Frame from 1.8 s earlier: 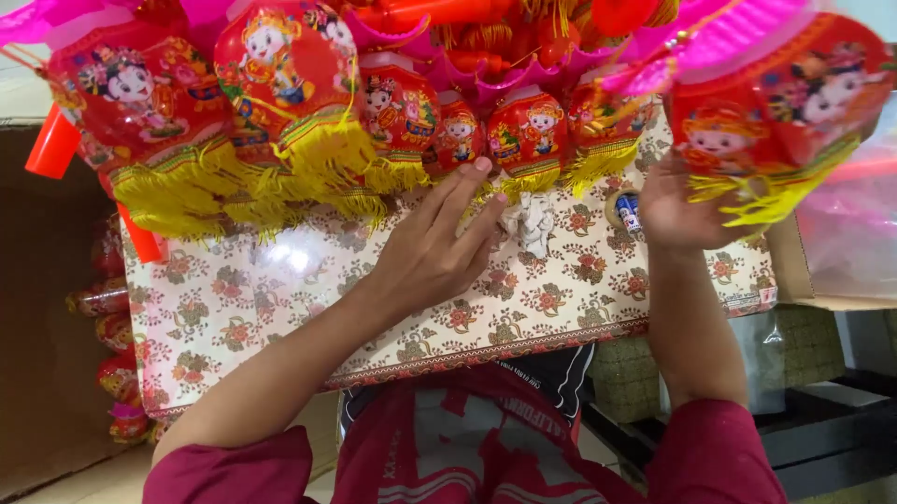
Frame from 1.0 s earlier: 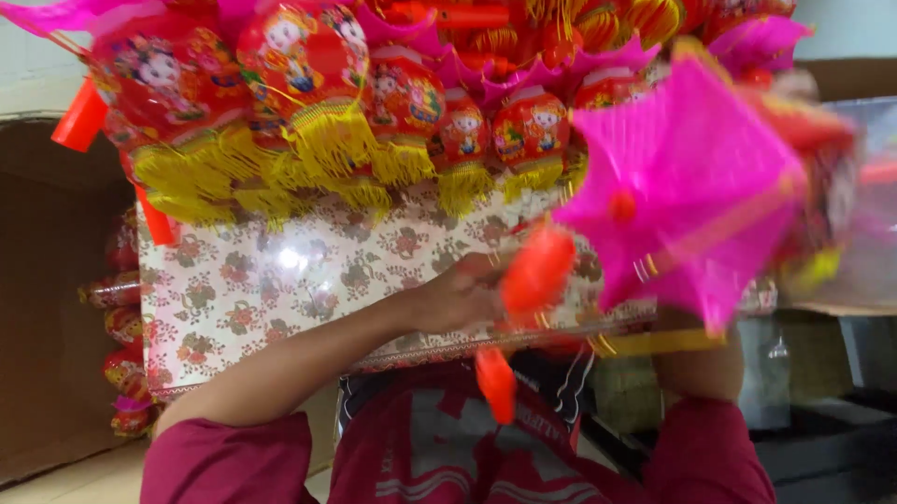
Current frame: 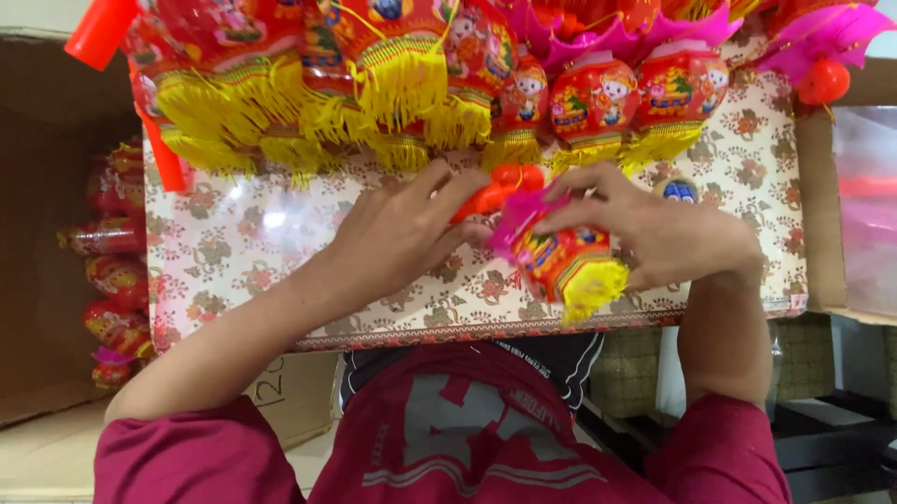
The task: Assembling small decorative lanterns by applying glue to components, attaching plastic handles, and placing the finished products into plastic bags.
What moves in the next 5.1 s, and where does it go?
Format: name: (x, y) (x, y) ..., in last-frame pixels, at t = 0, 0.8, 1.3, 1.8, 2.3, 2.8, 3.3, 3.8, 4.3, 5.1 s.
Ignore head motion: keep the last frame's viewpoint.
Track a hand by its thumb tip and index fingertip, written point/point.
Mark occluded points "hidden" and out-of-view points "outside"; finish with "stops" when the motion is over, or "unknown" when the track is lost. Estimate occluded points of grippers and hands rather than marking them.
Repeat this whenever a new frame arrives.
red lantern with pink roof and yellow fringe: (561, 255) (554, 331) (560, 323) (561, 319) (560, 322) (565, 306) (563, 295) (558, 295) (552, 282) (545, 263)
orange-red plastic handle tube: (469, 204) (437, 202) (467, 204) (464, 201) (485, 203) (479, 198) (475, 192) (470, 186) (466, 212) (474, 223)
orange-red handle cap: (517, 175) (511, 204) (528, 199) (523, 195) (520, 197) (517, 193) (515, 187) (553, 157) (588, 171) (632, 188)
left hand: (492, 236)/(484, 181) (481, 188)/(493, 185) (490, 197)/(497, 190) (495, 212)/(489, 189) (486, 215)/(491, 185) (490, 213)/(488, 178) (474, 204)/(475, 172) (460, 193)/(467, 186) (475, 220)/(473, 196) (486, 244)/(476, 216)
right hand: (622, 284)/(538, 231) (499, 221)/(510, 190) (523, 200)/(525, 193) (505, 204)/(516, 182) (510, 202)/(512, 181) (505, 204)/(505, 179) (513, 186)/(510, 173) (536, 166)/(550, 146) unknown

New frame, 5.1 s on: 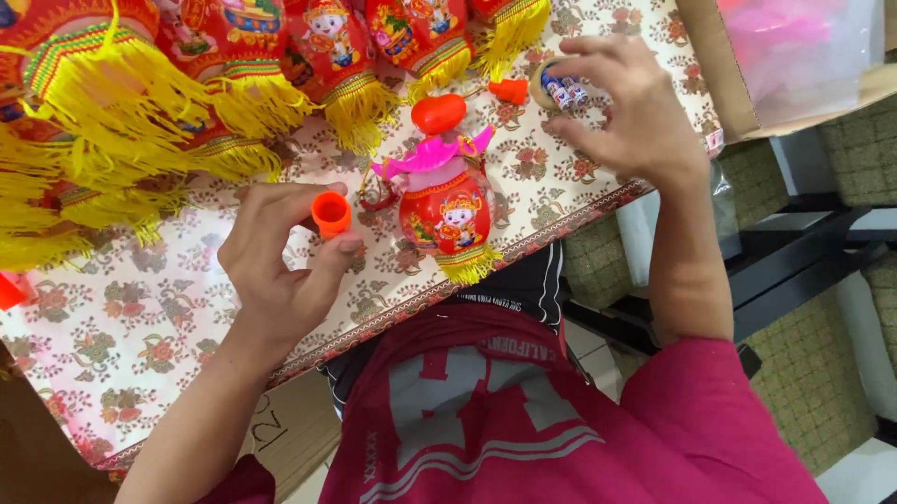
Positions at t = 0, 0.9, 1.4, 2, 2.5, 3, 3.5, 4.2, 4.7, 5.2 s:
red lantern with pink roof and yellow fringe: (444, 210) (444, 210) (444, 210) (444, 210) (444, 210) (444, 210) (444, 210) (444, 210) (442, 216) (427, 226)
orange-red plastic handle tube: (331, 214) (334, 222) (354, 239) (325, 213) (359, 218) (381, 230) (388, 237) (310, 207) (315, 216) (297, 198)
orange-red handle cap: (509, 91) (509, 91) (509, 91) (509, 91) (509, 91) (509, 91) (509, 91) (509, 96) (544, 70) (430, 65)
blue and white battery: (570, 88) (389, 208) (374, 242) hidden hidden hidden hidden hidden hidden hidden
blue and white battery: (556, 92) (556, 92) (556, 92) (556, 92) (556, 92) (546, 105) (413, 246) hidden hidden (319, 183)
left hand: (352, 232)/(333, 203) (352, 233)/(324, 203) (362, 243)/(339, 213) (323, 222)/(328, 188) (353, 225)/(346, 194) (382, 236)/(374, 205) (397, 250)/(383, 216) (323, 220)/(317, 188) (338, 210)/(317, 170) (285, 230)/(304, 161)
right hand: (549, 114)/(554, 70) (408, 224)/(443, 215) (380, 250)/(383, 245) (353, 247)/(327, 223) (535, 111)/(572, 65) (564, 107)/(585, 88) (418, 256)/(422, 254) (491, 107)/(505, 78) (527, 76)/(531, 52) (410, 79)/(399, 56)

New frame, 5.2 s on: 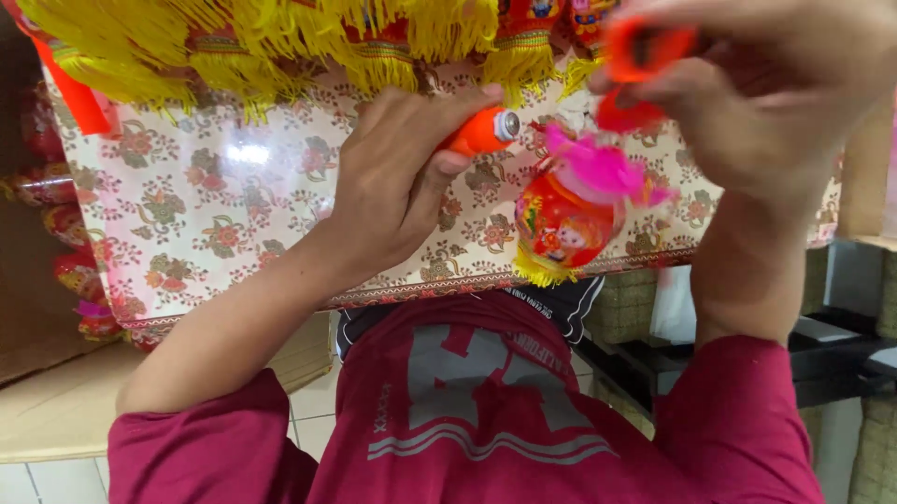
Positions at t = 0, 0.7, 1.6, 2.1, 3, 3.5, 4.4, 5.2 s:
red lantern with pink roof and yellow fringe: (570, 213) (565, 183) (565, 183) (565, 183) (565, 183) (565, 183) (565, 183) (571, 176)
orange-red plastic handle tube: (474, 133) (492, 127) (460, 131) (468, 133) (474, 131) (493, 133) (476, 139) (483, 118)
orange-red handle cap: (648, 46) (525, 112) (525, 123) (530, 120) (516, 110) (523, 112) (540, 77) (514, 84)
left hand: (456, 161)/(490, 96) (471, 149)/(494, 100) (491, 148)/(464, 111) (497, 153)/(472, 113) (482, 147)/(481, 122) (479, 148)/(498, 114) (462, 153)/(501, 132) (471, 136)/(502, 137)
right hand: (634, 53)/(648, 23) (534, 127)/(530, 113) (520, 138)/(528, 110) (527, 128)/(535, 106) (519, 112)/(518, 109) (521, 123)/(522, 112) (586, 92)/(558, 85) (540, 188)/(601, 134)

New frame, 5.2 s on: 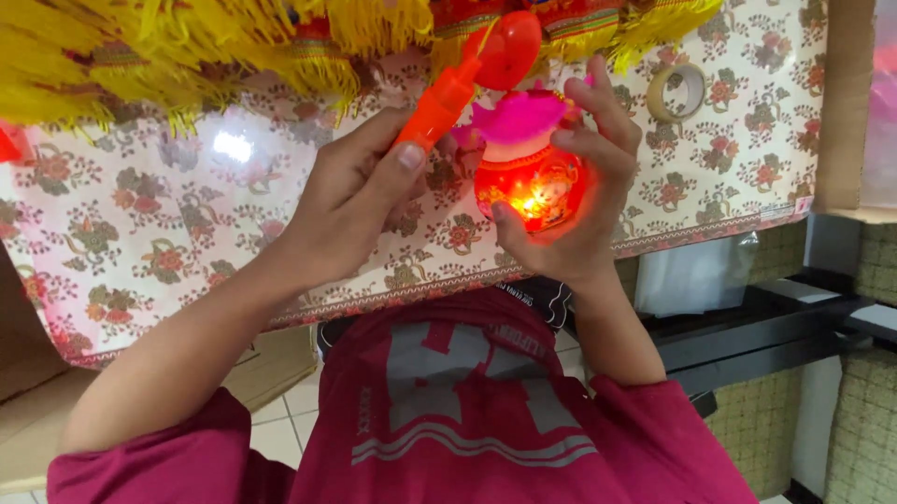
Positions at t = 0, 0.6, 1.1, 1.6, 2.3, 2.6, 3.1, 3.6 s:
orange-red plastic handle tube: (428, 123) (423, 147) (403, 147) (421, 142) (419, 142) (421, 154) (428, 139) (438, 137)
orange-red handle cap: (458, 81) (462, 113) (466, 115) (477, 129) (483, 126) (477, 140) (489, 120) (488, 128)
left hand: (413, 147)/(453, 140) (430, 162)/(440, 190) (433, 160)/(397, 114) (429, 165)/(414, 121) (440, 162)/(414, 98) (452, 194)/(419, 129) (423, 156)/(426, 104) (434, 159)/(430, 103)
right hand: (498, 194)/(556, 134) (580, 237)/(613, 147) (437, 122)/(447, 80) (449, 158)/(475, 104) (463, 153)/(471, 104) (454, 160)/(468, 115) (473, 147)/(479, 95) (473, 140)/(480, 109)

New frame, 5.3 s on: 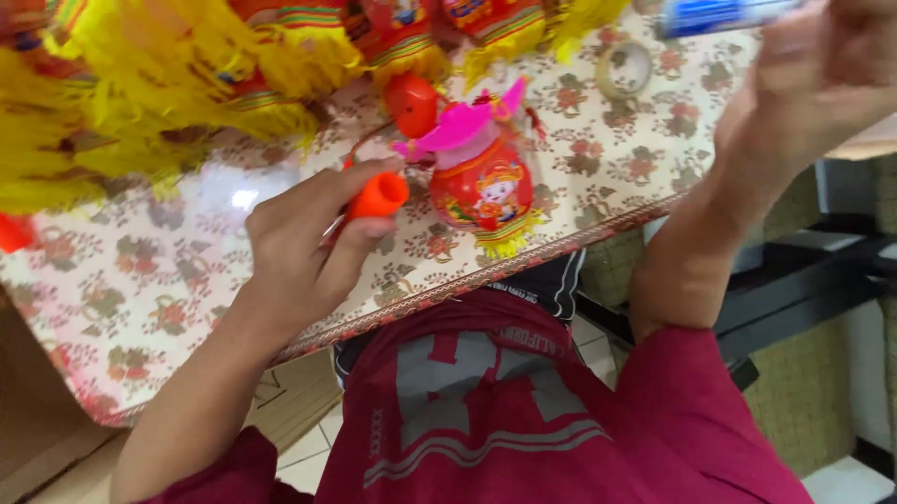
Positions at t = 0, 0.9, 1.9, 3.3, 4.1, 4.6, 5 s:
orange-red plastic handle tube: (374, 199) (519, 241) (408, 140) (348, 206) (363, 177) (362, 163) (353, 167)
orange-red handle cap: hidden hidden hidden (392, 156) (382, 157) (403, 135) (423, 125)
blue and white battery: hidden hidden (666, 73) hidden (635, 63) stops
left hand: (381, 218)/(391, 172) (524, 217)/(541, 216) (432, 176)/(401, 119) (377, 246)/(334, 184) (371, 185)/(377, 151) (372, 181)/(359, 130) (381, 194)/(349, 129)

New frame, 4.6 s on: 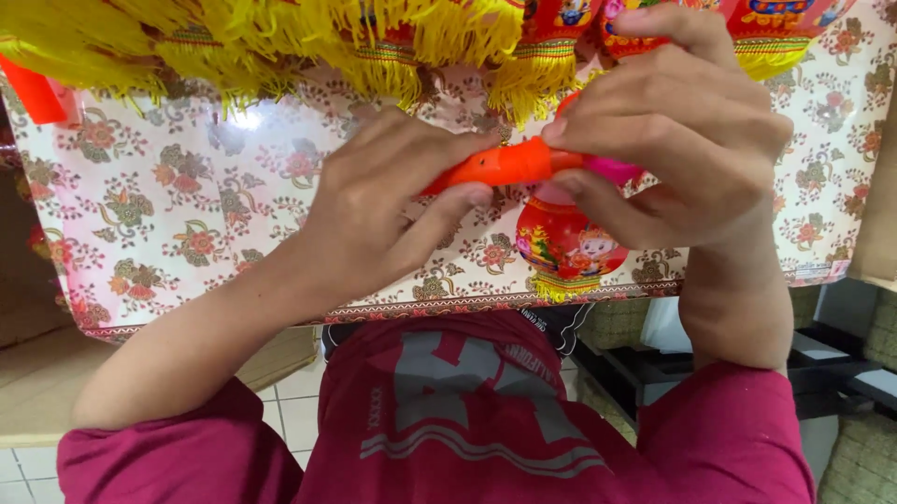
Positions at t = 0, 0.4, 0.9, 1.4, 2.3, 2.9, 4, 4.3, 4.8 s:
red lantern with pink roof and yellow fringe: (572, 235) (572, 235) (572, 235) (572, 235) (572, 235) (572, 235) (694, 194) (682, 265) (646, 210)
orange-red plastic handle tube: (479, 168) (475, 171) (481, 165) (481, 159) (482, 161) (472, 135) (673, 50) (674, 162) (596, 160)
orange-red handle cap: (547, 158) (570, 154) (562, 142) (558, 145) (547, 149) (493, 90) (644, 80) (704, 76) (595, 85)
crumpled white cloth: hidden hidden hidden hidden hidden (638, 117) hidden hidden (730, 270)
left hand: (485, 190)/(489, 133) (495, 210)/(485, 130) (479, 190)/(487, 126) (480, 195)/(477, 127) (482, 181)/(465, 139) (488, 183)/(481, 164) (652, 162)/outside (678, 261)/(666, 182) (643, 249)/(628, 159)
right hand: (542, 172)/(557, 147) (543, 179)/(563, 146) (543, 149)/(554, 127) (539, 159)/(547, 120) (535, 162)/(550, 126) (759, 197)/(738, 175) (612, 223)/(646, 192) (630, 244)/(661, 220) (706, 275)/(722, 244)

